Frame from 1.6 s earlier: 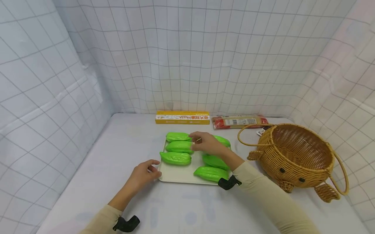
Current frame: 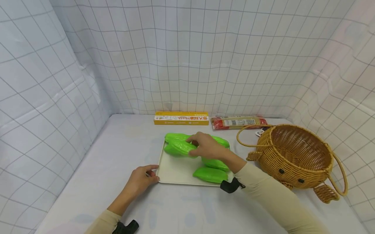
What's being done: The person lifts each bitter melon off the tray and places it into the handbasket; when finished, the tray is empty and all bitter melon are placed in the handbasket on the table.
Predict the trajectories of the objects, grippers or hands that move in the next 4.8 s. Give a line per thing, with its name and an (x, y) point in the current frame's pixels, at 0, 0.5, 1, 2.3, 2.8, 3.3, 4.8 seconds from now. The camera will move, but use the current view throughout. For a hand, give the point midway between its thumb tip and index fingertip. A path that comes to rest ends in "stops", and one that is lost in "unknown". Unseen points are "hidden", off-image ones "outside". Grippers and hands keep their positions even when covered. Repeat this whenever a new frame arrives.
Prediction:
green bitter melon: (184, 148) (250, 119) (290, 131) (282, 154) hidden hidden hidden
right hand: (182, 148) (248, 121) (288, 132) (274, 156) unknown

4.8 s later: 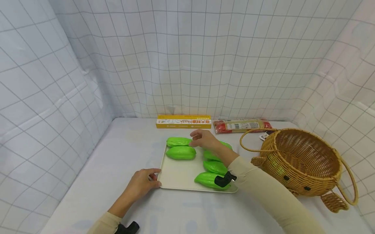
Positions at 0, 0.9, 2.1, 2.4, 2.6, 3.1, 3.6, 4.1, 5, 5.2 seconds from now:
green bitter melon: (181, 153) (180, 153) (211, 122) (250, 114) (275, 114) (310, 131) (304, 153) (290, 157) (285, 159) (287, 159)
right hand: (183, 140) (177, 152) (211, 122) (250, 116) (275, 116) (305, 127) (294, 148) (283, 152) (277, 156) (276, 155)

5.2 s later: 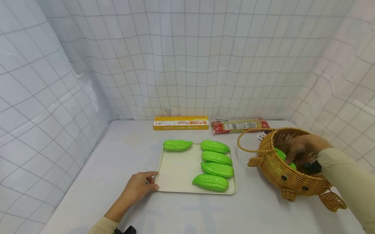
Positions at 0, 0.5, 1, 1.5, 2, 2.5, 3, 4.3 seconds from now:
green bitter melon: (177, 145) (177, 145) (177, 145) (177, 145) (177, 145) (176, 145) (176, 145) (232, 118)
left hand: (153, 180) (152, 179) (152, 179) (160, 176) (163, 176) stops
right hand: (274, 154) (284, 138) (241, 116) (195, 129) (172, 139) (170, 142) (171, 145) (226, 119)

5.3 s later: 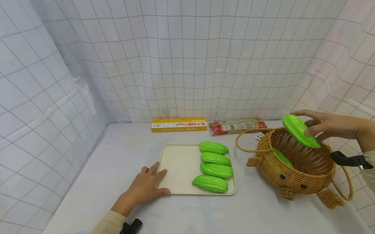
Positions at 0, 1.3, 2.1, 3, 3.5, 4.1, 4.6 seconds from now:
green bitter melon: (301, 131) (290, 153) (290, 155) stops
right hand: (289, 122) (280, 147) (281, 149) (280, 137) (244, 137) (203, 138) (203, 142)

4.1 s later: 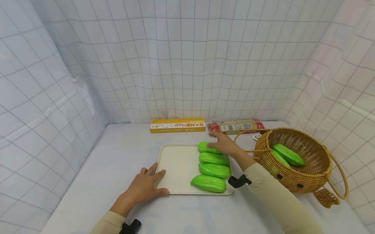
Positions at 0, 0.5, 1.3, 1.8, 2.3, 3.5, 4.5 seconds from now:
green bitter melon: (210, 148) (211, 148) (211, 148) (211, 144) (211, 137) (281, 127) (285, 155)
right hand: (202, 138) (202, 143) (202, 146) (202, 140) (202, 131) (271, 117) (271, 149)

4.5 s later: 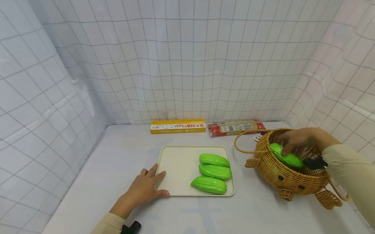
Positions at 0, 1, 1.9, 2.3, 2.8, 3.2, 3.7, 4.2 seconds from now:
green bitter melon: (286, 156) (283, 162) (287, 166) hidden hidden hidden hidden hidden
right hand: (271, 149) (263, 151) (263, 150) (262, 150) (276, 132) (268, 109) (222, 131) (203, 150)

